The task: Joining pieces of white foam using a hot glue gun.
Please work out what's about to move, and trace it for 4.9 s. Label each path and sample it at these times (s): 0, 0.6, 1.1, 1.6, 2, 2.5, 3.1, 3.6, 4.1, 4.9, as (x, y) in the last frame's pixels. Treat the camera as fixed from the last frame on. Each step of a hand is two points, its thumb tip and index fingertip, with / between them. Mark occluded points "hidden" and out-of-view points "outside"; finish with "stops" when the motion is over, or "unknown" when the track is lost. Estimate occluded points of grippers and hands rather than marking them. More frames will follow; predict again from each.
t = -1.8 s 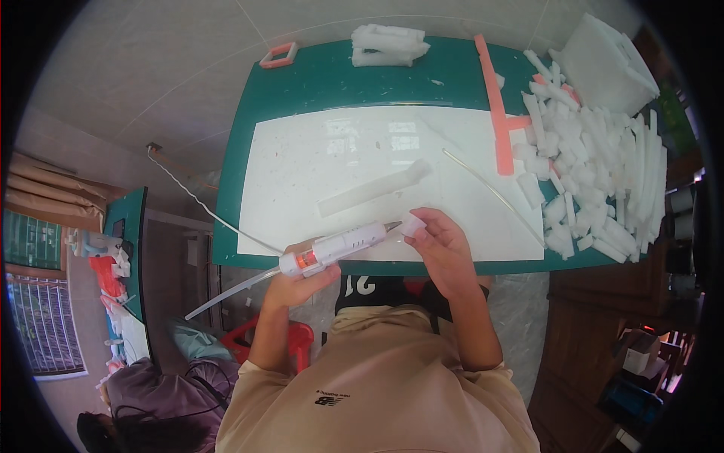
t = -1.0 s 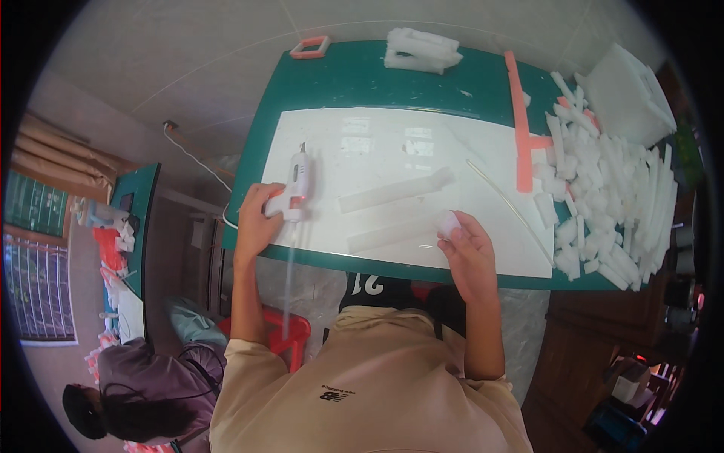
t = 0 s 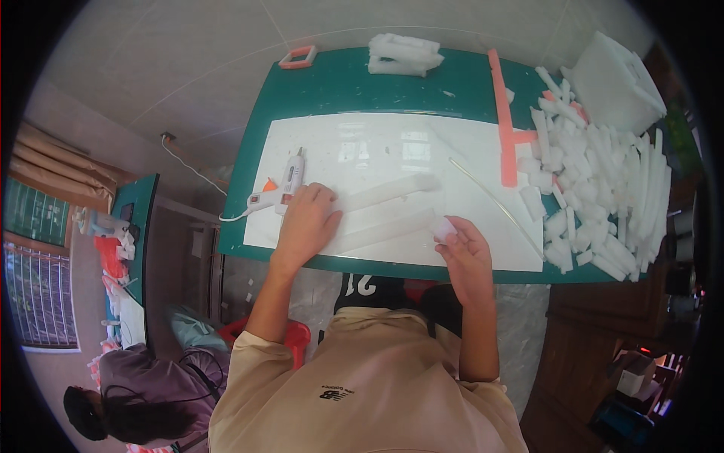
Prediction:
small white foam block: (443, 230) (437, 234) (427, 236) (436, 231) (438, 234) (434, 236) (435, 237) (433, 239) (433, 239) (428, 252)
white foam strip with end block: (385, 193) (356, 161) (344, 201) (350, 236) (356, 247) (372, 270) (373, 278) (375, 284) (377, 285) (360, 242)
left hand: (337, 215)/(334, 201) (368, 225)/(371, 204) (394, 228)/(398, 213) (401, 235)/(403, 213) (406, 236)/(408, 217) (410, 243)/(417, 221) (407, 251)/(418, 223) (407, 255)/(419, 227) (407, 256)/(418, 228) (402, 244)/(413, 225)
right hand: (449, 238)/(444, 218) (444, 240)/(439, 222) (433, 246)/(431, 227) (434, 244)/(440, 228) (434, 245)/(444, 230) (432, 246)/(442, 234) (433, 248)/(444, 235) (432, 250)/(441, 239) (432, 249)/(442, 240) (411, 265)/(430, 236)

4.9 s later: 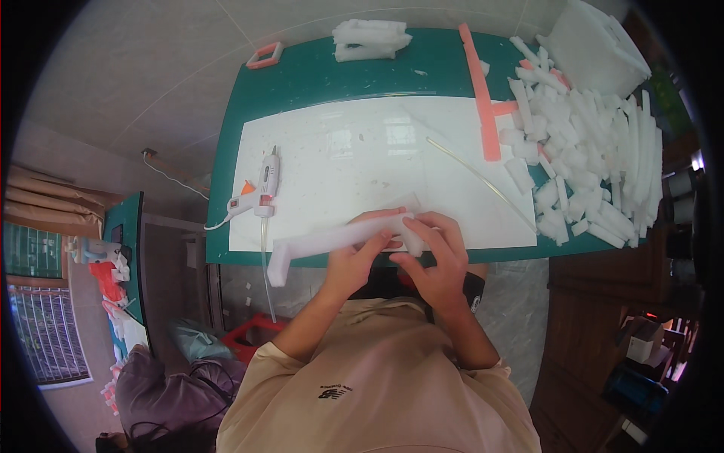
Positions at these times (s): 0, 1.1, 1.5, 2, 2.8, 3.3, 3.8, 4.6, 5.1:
small white foam block: (412, 238) (436, 218) (454, 180) (446, 177) stops
white foam strip with end block: (342, 236) (363, 207) (396, 176) (392, 175) (392, 175) (392, 175) (385, 174) stops
left hand: (385, 232)/(393, 211) (379, 229)/(389, 215) (357, 250)/(365, 238) (351, 245)/(357, 235) (342, 241)/(344, 230) (340, 174)/(330, 152) (344, 172)/(339, 161) (349, 178)/(349, 165) (350, 177)/(350, 164)
right hand: (396, 253)/(411, 221) (426, 233)/(440, 191) (445, 195)/(459, 157) (449, 200)/(466, 160) (502, 225)/(502, 211) (475, 231)/(474, 218) (388, 201)/(384, 183) (382, 205)/(385, 186) unknown

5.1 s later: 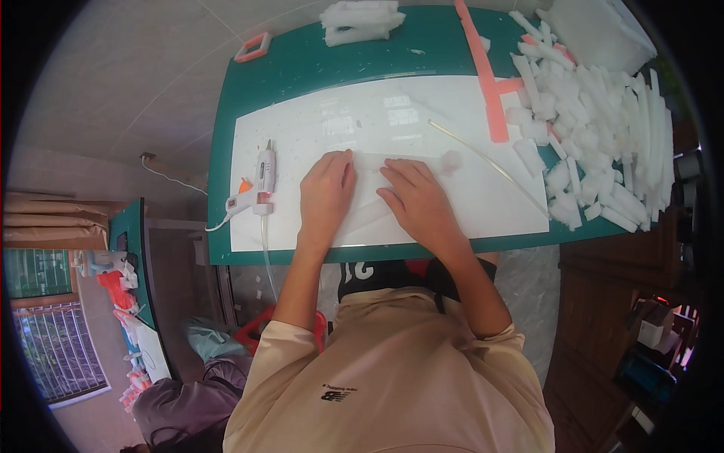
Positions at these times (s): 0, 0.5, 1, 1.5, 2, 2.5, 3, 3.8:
white hot glue gun: (265, 178) (265, 178) (265, 178) (265, 178) (265, 178) (271, 180) (266, 201) (296, 211)
plain white foam strip: (368, 214) (368, 214) (368, 214) (368, 214) (361, 217) (359, 210) (388, 207) (391, 219)
left hand: (350, 167)/(349, 153) (351, 168)/(349, 155) (348, 169)/(345, 156) (343, 168)/(330, 147) (235, 204)/(230, 184) (245, 209)/(250, 181) (264, 219)/(259, 199) (301, 231)/(294, 210)

